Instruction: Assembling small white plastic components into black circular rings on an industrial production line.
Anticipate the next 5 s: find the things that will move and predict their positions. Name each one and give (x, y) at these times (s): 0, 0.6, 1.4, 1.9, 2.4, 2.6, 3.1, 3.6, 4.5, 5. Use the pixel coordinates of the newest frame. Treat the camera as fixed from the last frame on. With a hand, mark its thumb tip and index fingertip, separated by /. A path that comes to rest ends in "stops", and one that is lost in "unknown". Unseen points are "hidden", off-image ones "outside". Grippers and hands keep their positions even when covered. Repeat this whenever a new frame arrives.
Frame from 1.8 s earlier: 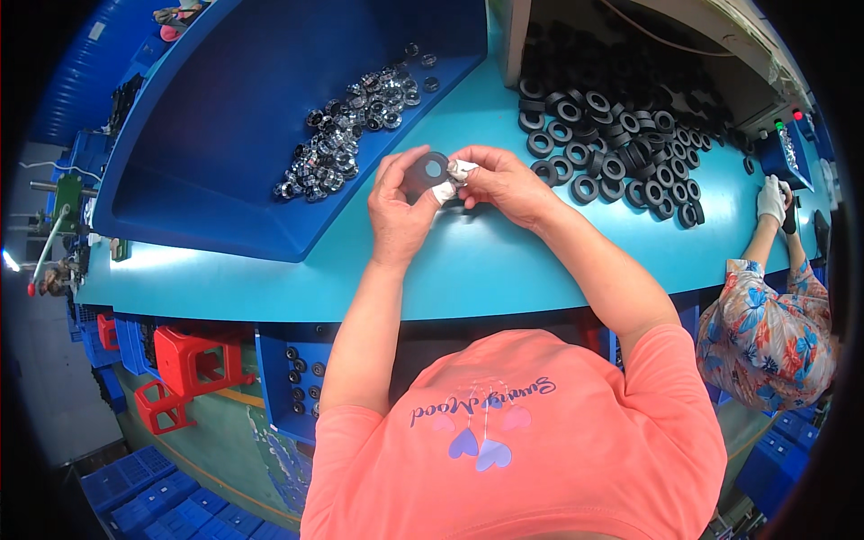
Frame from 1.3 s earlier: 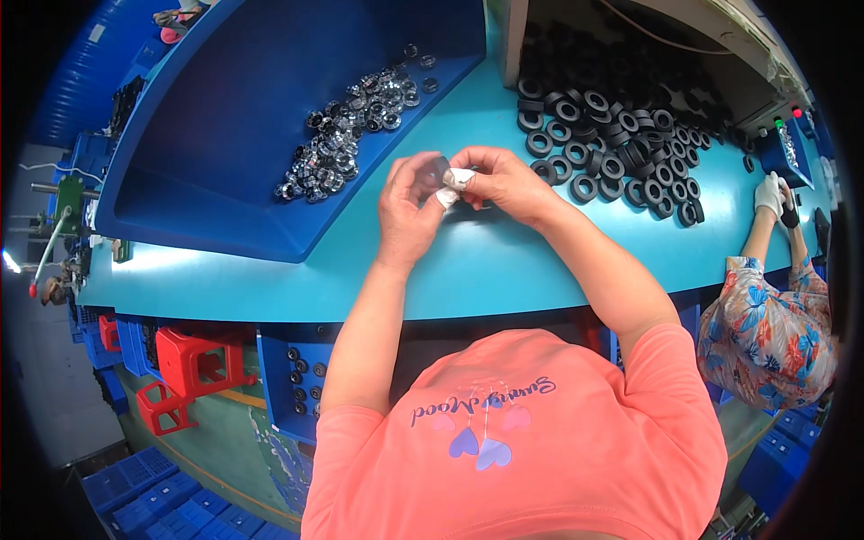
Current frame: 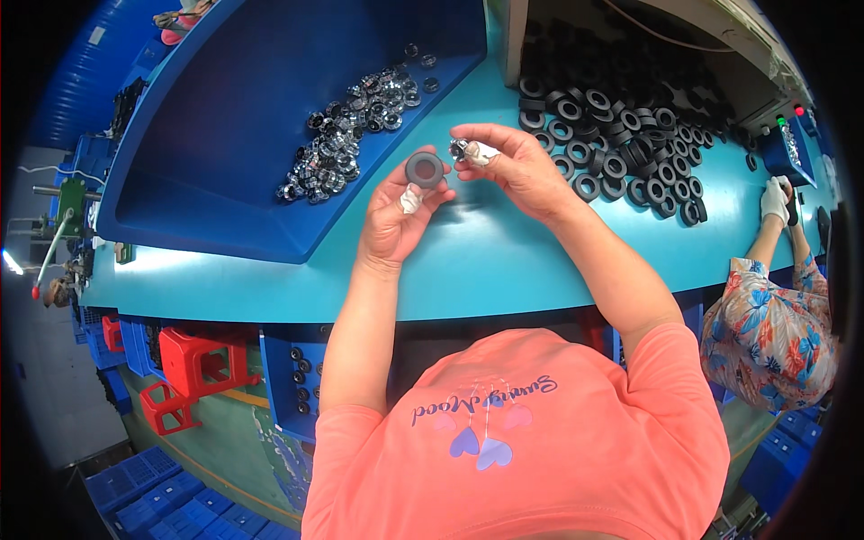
black rubber ring: (424, 169) (430, 170) (437, 171) (435, 170) (430, 171) (430, 174) (433, 173) (444, 176) stops
chrome wheel hub: (459, 148) (455, 154) (456, 159) (443, 171) (433, 171) (431, 175) (440, 176) stops
left hand: (418, 192)/(429, 150) (427, 192)/(436, 153) (440, 190)/(442, 153) (438, 193)/(442, 153) (438, 179)/(442, 156) (436, 178)/(439, 158) (438, 178)/(439, 156) (458, 193)/(448, 152) (428, 171)/(436, 160) (456, 190)/(444, 151)
right hand: (469, 149)/(453, 137) (463, 163)/(450, 144) (460, 180)/(462, 158) (456, 190)/(452, 170) (459, 188)/(449, 164) (462, 183)/(448, 159) (454, 188)/(441, 169) (456, 176)/(448, 173) (454, 179)/(444, 163) (460, 165)/(449, 162)

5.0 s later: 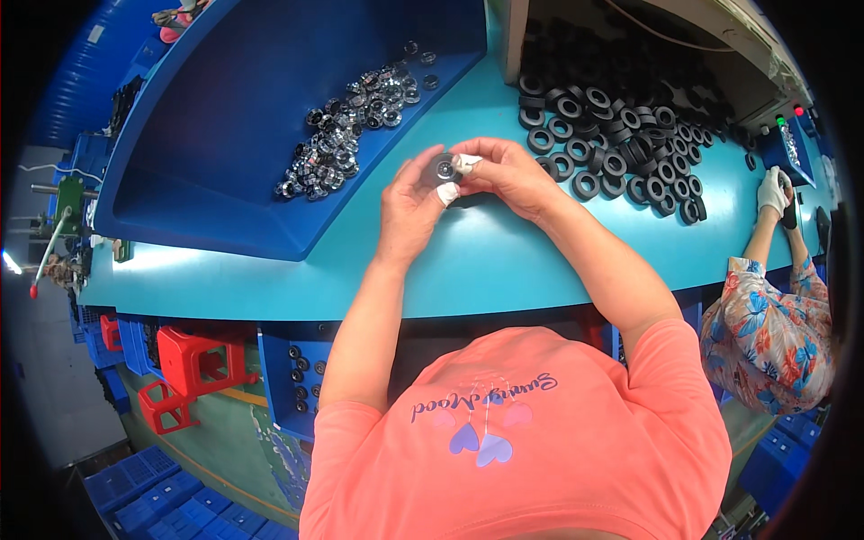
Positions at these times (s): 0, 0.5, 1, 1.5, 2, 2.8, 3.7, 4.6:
left hand: (456, 187)/(444, 148) (457, 196)/(451, 155) (460, 194)/(452, 156) (454, 193)/(448, 153) (453, 191)/(445, 169) (462, 194)/(447, 159) (462, 201)/(445, 157) (457, 193)/(435, 163)
right hand: (459, 162)/(449, 159) (457, 178)/(454, 165) (458, 169)/(454, 185) (458, 163)/(452, 181) (454, 168)/(456, 175) (460, 169)/(448, 150) (463, 154)/(453, 161) (461, 170)/(450, 175)

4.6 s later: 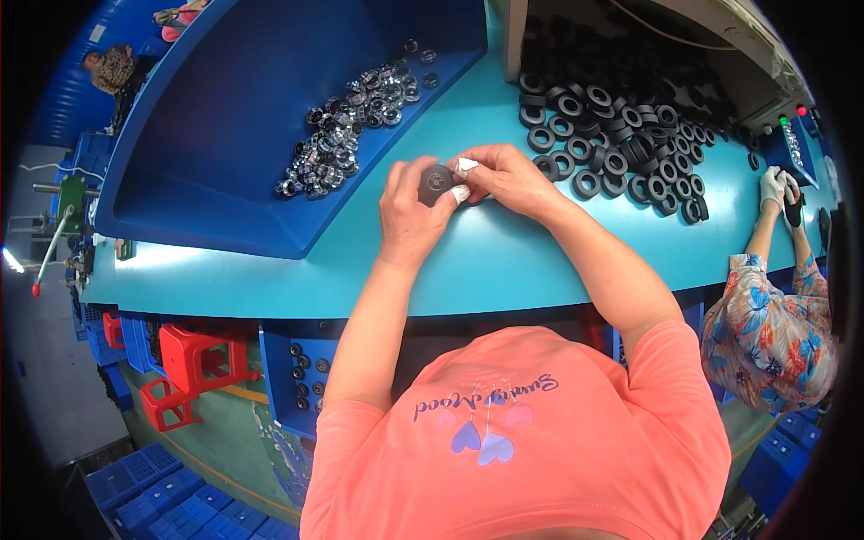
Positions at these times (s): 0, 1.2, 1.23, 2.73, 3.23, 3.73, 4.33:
black rubber ring: (435, 184) (395, 229) (378, 248) hidden hidden hidden hidden
chrome wheel hub: (436, 180) (395, 229) (378, 246) hidden hidden hidden hidden
black rubber ring: hidden hidden hidden hidden (568, 25) (435, 168) (405, 167)
left hand: (456, 191)/(434, 162) (420, 224)/(398, 198) (401, 243)/(378, 219) (484, 205)/(490, 201) (472, 191)/(481, 183) (453, 185)/(437, 142) (429, 182)/(402, 151)
right hand: (460, 169)/(450, 174) (469, 159)/(468, 156) (480, 148)/(478, 143) (511, 4)/outside (550, 32)/(553, 20) (458, 174)/(433, 132) (429, 94)/(420, 73)

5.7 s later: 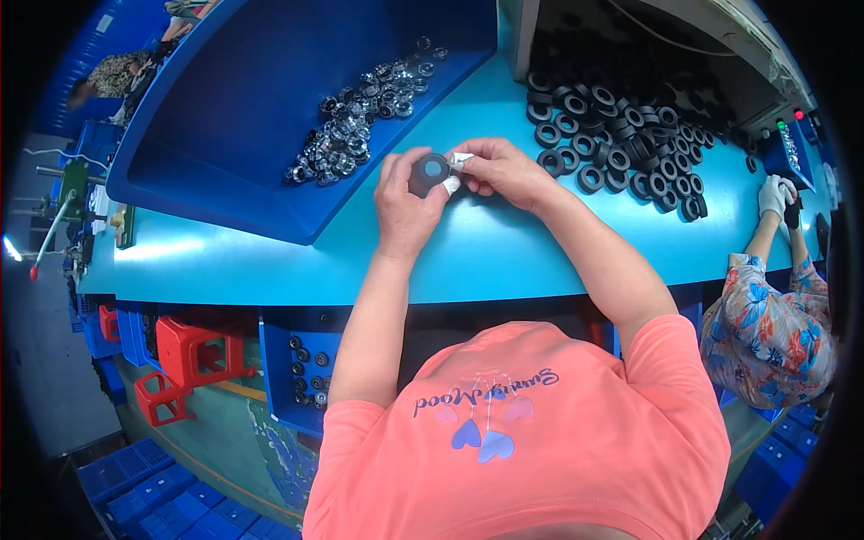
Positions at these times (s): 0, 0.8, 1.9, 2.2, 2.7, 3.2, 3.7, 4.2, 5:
chrome wheel hub: (455, 165) (459, 139) (455, 145) (455, 144) (450, 156) (441, 160) (438, 162) (428, 165) (431, 166)
left hand: (448, 181)/(429, 154) (451, 186)/(432, 153) (416, 173)/(427, 137) (417, 174)/(425, 138) (434, 178)/(433, 145) (427, 176)/(429, 145) (428, 174)/(433, 146) (434, 174)/(434, 148) (436, 171)/(435, 152)
right hand: (454, 162)/(447, 170) (472, 151)/(448, 129) (464, 156)/(450, 136) (464, 157)/(450, 134) (455, 171)/(449, 146) (451, 175)/(451, 157) (452, 180)/(454, 169) (449, 162)/(444, 147) (445, 175)/(439, 158)

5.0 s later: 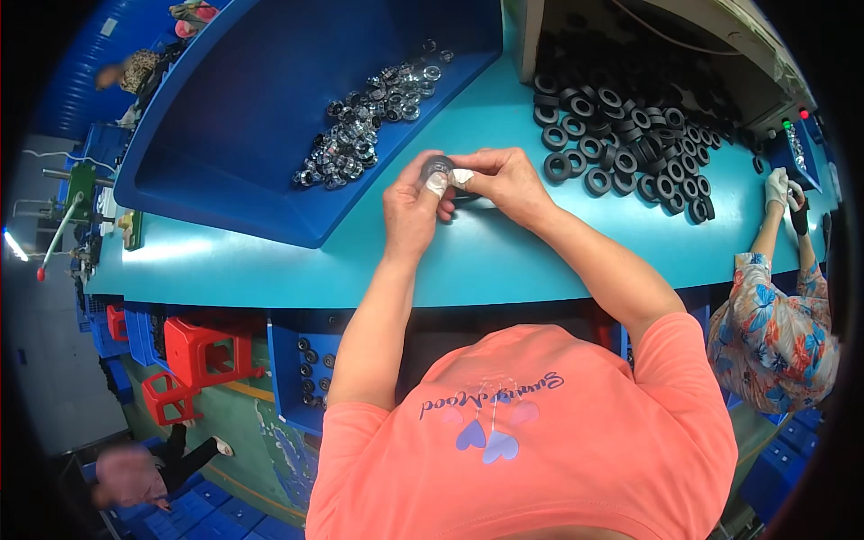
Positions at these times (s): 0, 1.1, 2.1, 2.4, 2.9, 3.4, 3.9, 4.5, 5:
black rubber ring: (437, 170) (444, 168) (448, 172) (445, 170) (439, 179) (440, 182) (449, 184) stops
chrome wheel hub: (439, 170) (449, 168) (450, 171) (446, 169) (445, 174) (443, 179) (453, 182) (457, 187) (451, 181)
left hand: (444, 174)/(443, 155) (440, 171)/(446, 150) (467, 187)/(449, 150) (466, 189)/(445, 152) (459, 190)/(442, 161) (459, 189)/(439, 162) (468, 195)/(454, 162) stops
right hand: (453, 179)/(447, 162) (457, 167)/(452, 162) (462, 159)/(449, 148) (465, 151)/(451, 149) (465, 163)/(451, 164) (456, 179)/(452, 175) (461, 173)/(456, 180) (456, 172)/(455, 185) (461, 162)/(455, 179)

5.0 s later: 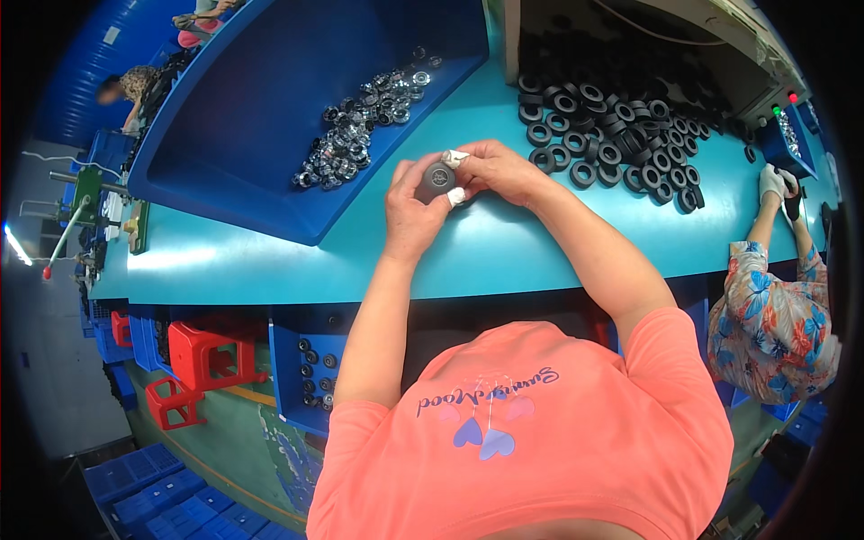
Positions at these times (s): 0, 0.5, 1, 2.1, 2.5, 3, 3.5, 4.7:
black rubber ring: (439, 180) (357, 251) hidden hidden hidden hidden hidden hidden
chrome wheel hub: (439, 177) (357, 251) hidden hidden hidden hidden hidden hidden
black rubber ring: hidden hidden hidden (425, 156) (428, 154) (429, 153) (433, 161) (408, 160)
left hand: (459, 192)/(444, 159) (378, 255)/(355, 230) (332, 307)/(321, 285) (412, 162)/(420, 137) (423, 167)/(422, 137) (430, 169)/(421, 136) (430, 167)/(432, 143) (382, 161)/(421, 141)
right hand: (447, 158)/(443, 175) (471, 141)/(469, 137) (553, 86)/(542, 86) (437, 175)/(431, 141) (440, 172)/(432, 140) (439, 172)/(431, 140) (443, 174)/(426, 147) (417, 99)/(415, 82)

